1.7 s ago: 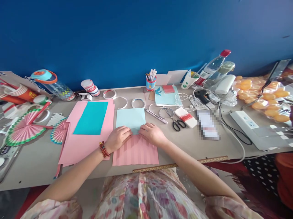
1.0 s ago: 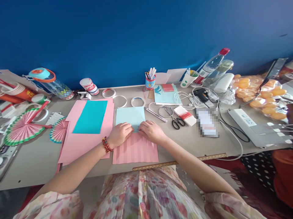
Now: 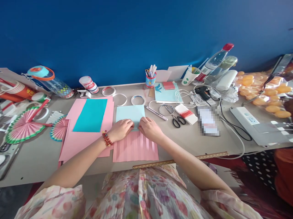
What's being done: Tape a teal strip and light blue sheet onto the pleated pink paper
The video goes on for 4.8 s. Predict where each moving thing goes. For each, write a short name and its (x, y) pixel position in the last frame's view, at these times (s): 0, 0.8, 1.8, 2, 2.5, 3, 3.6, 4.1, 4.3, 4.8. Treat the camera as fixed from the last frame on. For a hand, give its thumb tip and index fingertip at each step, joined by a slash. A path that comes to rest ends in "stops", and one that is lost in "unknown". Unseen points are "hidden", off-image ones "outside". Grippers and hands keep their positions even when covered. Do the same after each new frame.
left hand: (133, 127)/(132, 128) (132, 126)/(132, 129) (133, 126)/(132, 129) (133, 126)/(133, 129) (133, 126)/(132, 129) (132, 126)/(133, 129) (132, 127)/(132, 128) (121, 127)/(120, 129) (121, 126)/(119, 129) (120, 127)/(117, 129)
right hand: (140, 127)/(141, 127) (140, 127)/(141, 127) (145, 128)/(147, 127) (145, 128)/(147, 127) (146, 127)/(148, 127) (150, 128)/(143, 126) (142, 133)/(136, 131) (144, 133)/(136, 130) stops

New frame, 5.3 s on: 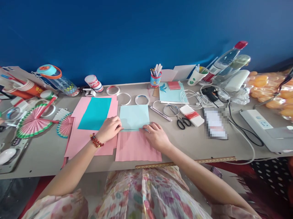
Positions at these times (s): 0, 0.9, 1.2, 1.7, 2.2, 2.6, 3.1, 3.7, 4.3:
light blue paper sheet: (135, 117) (135, 117) (135, 117) (135, 118) (134, 117) (134, 118) (134, 117) (136, 103) (136, 116)
left hand: (123, 126)/(119, 129) (120, 128)/(124, 124) (139, 147)/(139, 127) (127, 146)/(121, 126) (139, 149)/(138, 128) (140, 150)/(137, 128) (128, 136)/(130, 137) (129, 122)/(133, 122) (127, 128)/(133, 125)
right hand: (148, 133)/(139, 131) (147, 133)/(139, 130) (146, 133)/(139, 130) (147, 132)/(139, 130) (149, 134)/(142, 130) (154, 131)/(150, 127) (145, 131)/(144, 131) (148, 125)/(141, 119) (150, 129)/(146, 129)

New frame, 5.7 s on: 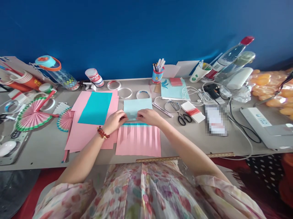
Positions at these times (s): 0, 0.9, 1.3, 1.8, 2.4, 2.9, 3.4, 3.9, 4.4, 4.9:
right hand: (138, 118)/(139, 119) (137, 118)/(139, 119) (137, 119)/(139, 118) (137, 119)/(139, 119) (137, 119)/(139, 119) (138, 119)/(140, 119) (148, 118)/(149, 119) stops

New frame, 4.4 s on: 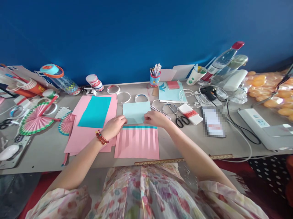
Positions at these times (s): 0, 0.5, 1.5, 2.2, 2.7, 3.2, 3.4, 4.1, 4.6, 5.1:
light blue paper sheet: (136, 113) (136, 113) (137, 112) (137, 113) (138, 113) (137, 114) (137, 114) (132, 110) (133, 117) (137, 114)
left hand: (123, 122)/(126, 125) (125, 122)/(128, 125) (143, 131)/(145, 124) (146, 135)/(146, 123) (128, 136)/(127, 124) (127, 134)/(126, 124) (127, 134)/(126, 125) (130, 122)/(130, 123) (136, 125)/(139, 124) (131, 124)/(131, 126)
right hand: (147, 121)/(148, 123) (146, 122)/(149, 121) (151, 120)/(154, 121) (151, 129)/(148, 123) (151, 129)/(148, 122) (152, 127)/(150, 124) (142, 124)/(142, 124) (135, 127)/(134, 125) (145, 125)/(142, 125) (148, 122)/(146, 124)

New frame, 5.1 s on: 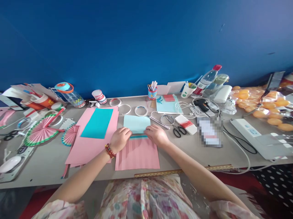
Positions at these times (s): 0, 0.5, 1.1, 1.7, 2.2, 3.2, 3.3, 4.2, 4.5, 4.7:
left hand: (131, 134)/(132, 136) (132, 134)/(131, 135) (130, 131)/(128, 134) (128, 132)/(127, 134) (128, 132)/(127, 134) (128, 132)/(127, 135) (128, 132)/(127, 135) (132, 135)/(135, 135) (135, 136)/(140, 133) (135, 137)/(140, 133)
right hand: (147, 132)/(145, 134) (141, 132)/(142, 133) (138, 131)/(139, 132) (135, 132)/(138, 131) (136, 132)/(138, 131) (136, 132)/(138, 132) (136, 132)/(138, 132) (145, 130)/(147, 131) (147, 130)/(149, 130) (147, 130)/(149, 130)

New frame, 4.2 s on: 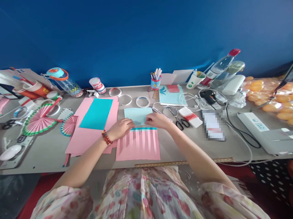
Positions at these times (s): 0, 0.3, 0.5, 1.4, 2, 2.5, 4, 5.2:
left hand: (132, 127)/(135, 127) (136, 128)/(141, 125) (136, 129)/(141, 125) (138, 130)/(141, 125) (144, 133)/(148, 123) (145, 133)/(149, 125) (124, 133)/(127, 129) (130, 119)/(134, 116)
right hand: (146, 122)/(148, 123) (148, 121)/(150, 122) (148, 122)/(150, 122) (149, 122)/(152, 122) (153, 121)/(155, 122) (154, 122)/(154, 122) (152, 124)/(151, 125) (147, 121)/(142, 115)

